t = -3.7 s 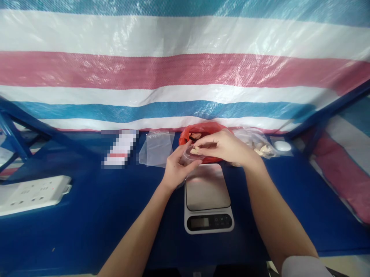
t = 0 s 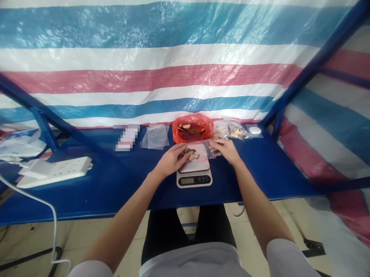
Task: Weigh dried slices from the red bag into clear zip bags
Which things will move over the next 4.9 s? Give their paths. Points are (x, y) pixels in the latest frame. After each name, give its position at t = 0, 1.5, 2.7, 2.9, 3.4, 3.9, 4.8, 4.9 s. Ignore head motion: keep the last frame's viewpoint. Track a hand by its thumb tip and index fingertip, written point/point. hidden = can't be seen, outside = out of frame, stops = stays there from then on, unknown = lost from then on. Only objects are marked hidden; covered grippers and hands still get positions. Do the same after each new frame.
left hand: (189, 155)/(189, 146) (173, 158)/(172, 148) (188, 157)/(191, 148) (189, 157)/(192, 150) (193, 148)/(196, 141) (195, 132)/(197, 131) (186, 136)/(185, 138) (186, 135)/(185, 137)
right hand: (208, 142)/(209, 144) (216, 154)/(214, 144) (212, 151)/(212, 146) (211, 152)/(211, 146) (210, 148)/(208, 142) (204, 137)/(199, 135) (202, 133)/(200, 135) (202, 133)/(201, 135)

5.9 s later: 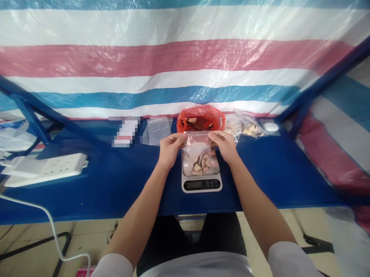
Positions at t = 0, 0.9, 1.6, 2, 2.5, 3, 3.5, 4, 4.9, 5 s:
left hand: (186, 135)/(186, 137) (188, 137)/(187, 138) (190, 138)/(190, 140) (193, 139)/(192, 140) (194, 139)/(192, 142) (197, 140)/(195, 141) stops
right hand: (209, 133)/(208, 136) (207, 134)/(206, 136) (207, 136)/(207, 137) (206, 136)/(206, 138) (205, 138)/(205, 139) (205, 138)/(205, 139) (204, 140)/(205, 141) (205, 140)/(204, 142) (206, 138)/(205, 146) (207, 138)/(205, 146)

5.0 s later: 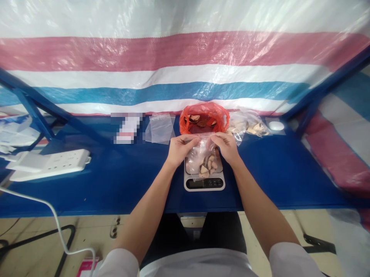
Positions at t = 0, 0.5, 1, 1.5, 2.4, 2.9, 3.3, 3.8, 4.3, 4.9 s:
clear zip bag with dried slices: (203, 157) (204, 159) (203, 157) (203, 156) (203, 154) (203, 154) (204, 153) (220, 137) (256, 135) (252, 118)
left hand: (200, 140)/(199, 138) (202, 141)/(201, 141) (199, 138)/(199, 140) (199, 138)/(199, 140) (196, 135)/(195, 138) (197, 135)/(198, 139) (197, 136)/(198, 140) (222, 116)/(217, 122) (247, 134)/(246, 128) (233, 134)/(241, 127)
right hand: (210, 136)/(208, 144) (209, 139)/(209, 148) (210, 136)/(211, 145) (208, 137)/(212, 148) (210, 136)/(210, 144) (212, 134)/(211, 142) (213, 134)/(212, 143) (228, 139)/(223, 141) unknown

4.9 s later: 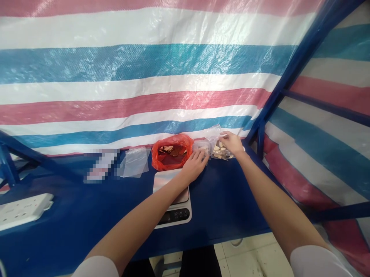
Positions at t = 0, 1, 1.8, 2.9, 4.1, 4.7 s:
clear zip bag: hidden hidden hidden (135, 161) (150, 166) (163, 173)
left hand: (201, 162)/(208, 155) (207, 159)/(209, 152) (158, 179)/(162, 170) (144, 172)/(147, 165) (129, 159)/(133, 160) (143, 167)/(146, 167)
right hand: (220, 138)/(219, 135) (213, 148)/(209, 145) (197, 178)/(193, 173) (196, 177)/(193, 169) (183, 167)/(181, 160) (172, 167)/(175, 161)

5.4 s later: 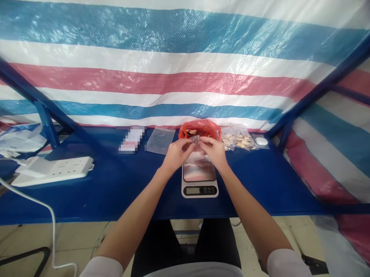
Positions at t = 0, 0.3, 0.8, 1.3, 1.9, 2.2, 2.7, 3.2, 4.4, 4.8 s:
clear zip bag: (196, 151) (195, 151) (191, 153) (193, 150) (191, 142) (193, 141) (193, 140) (193, 142) (195, 137) (199, 134)
left hand: (194, 146)/(195, 144) (193, 144)/(193, 145) (192, 142)/(191, 148) (189, 141)/(189, 147) (191, 143)/(188, 134) (207, 151)/(191, 123) (199, 145)/(189, 126) (199, 144)/(193, 127) (202, 141)/(196, 126) (206, 136)/(199, 124)
right hand: (199, 143)/(198, 138) (197, 142)/(194, 139) (192, 148)/(189, 141) (192, 145)/(190, 140) (196, 138)/(194, 139) (197, 136)/(195, 138) (198, 130)/(195, 128) (193, 139)/(193, 141) (198, 131)/(195, 132) (206, 127)/(203, 128)

